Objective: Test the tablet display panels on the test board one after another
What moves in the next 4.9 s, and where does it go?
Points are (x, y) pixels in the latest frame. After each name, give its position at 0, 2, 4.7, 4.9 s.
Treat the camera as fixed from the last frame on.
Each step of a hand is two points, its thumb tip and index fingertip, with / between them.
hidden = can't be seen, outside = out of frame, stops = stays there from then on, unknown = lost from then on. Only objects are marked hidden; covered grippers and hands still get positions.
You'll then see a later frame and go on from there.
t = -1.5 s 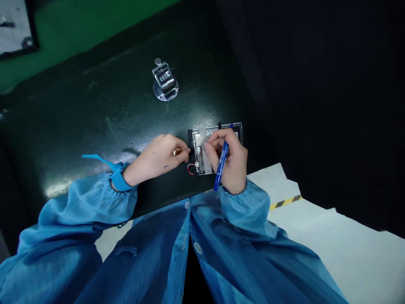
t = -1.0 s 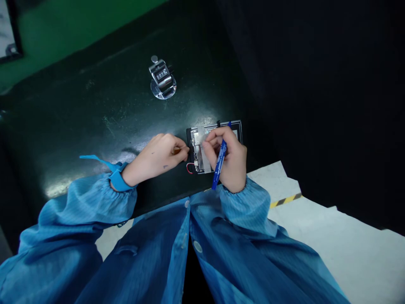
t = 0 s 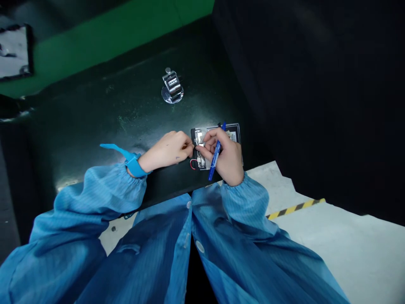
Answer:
test board: (215, 146) hidden (232, 139) (232, 139)
left hand: (189, 148)/(187, 158) outside unknown

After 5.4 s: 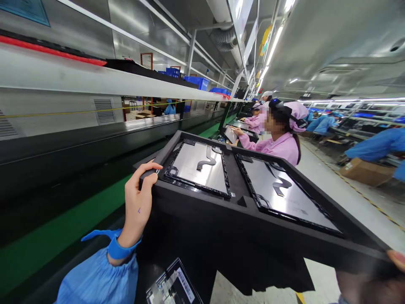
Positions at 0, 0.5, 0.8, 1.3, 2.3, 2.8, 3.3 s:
black foam tray with panels: (244, 203) (243, 201) (247, 201) (248, 199) (241, 198) (240, 197) (243, 194)
left hand: (153, 174)/(160, 168) (150, 174)/(154, 178) stops

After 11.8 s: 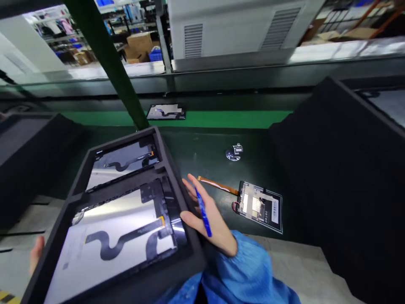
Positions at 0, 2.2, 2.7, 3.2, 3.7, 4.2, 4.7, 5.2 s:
blue pen: (202, 211) hidden (261, 214) (252, 196) (256, 199) (220, 204) (211, 201) (251, 198)
test board: (260, 206) hidden (277, 207) (268, 202) stops
orange flex cable: (218, 186) (218, 186) (218, 186) (228, 184) (245, 178) (229, 187) stops
tablet display panel: hidden (66, 184) (111, 179) (148, 175) (197, 170) stops

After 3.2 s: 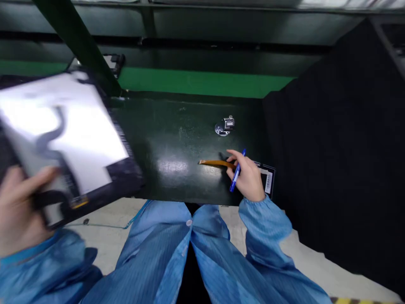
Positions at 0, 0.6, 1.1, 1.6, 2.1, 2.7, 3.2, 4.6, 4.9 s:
blue pen: (237, 172) (242, 177) (207, 185) (197, 180) (239, 176) (236, 171) (229, 170) (222, 170) (218, 173)
orange flex cable: (216, 163) (235, 156) (216, 164) (216, 164) (214, 163) (212, 165) (208, 160) (203, 162) (204, 163)
tablet display panel: (125, 155) (183, 146) (182, 147) (184, 146) (182, 146) (181, 145) (183, 141) stops
right hand: (230, 168)/(226, 152) (225, 163)/(235, 151) (177, 162)/(185, 171) (176, 166)/(181, 175) (224, 158)/(222, 155) (219, 158)/(219, 164) (211, 154)/(209, 160) (200, 158)/(201, 152) (200, 160)/(200, 152)

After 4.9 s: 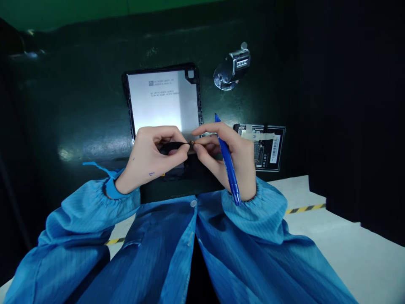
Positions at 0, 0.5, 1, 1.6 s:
blue pen: (228, 163) (239, 163) (236, 161) (227, 155)
orange flex cable: (201, 144) (200, 147) (200, 144) (208, 137)
left hand: (188, 146)/(186, 155) (188, 143)/(186, 151) (188, 141)/(184, 150) (178, 122)/(180, 136)
right hand: (195, 146)/(193, 134) (193, 146)/(196, 136) (195, 143)/(195, 134) (201, 141)/(204, 134)

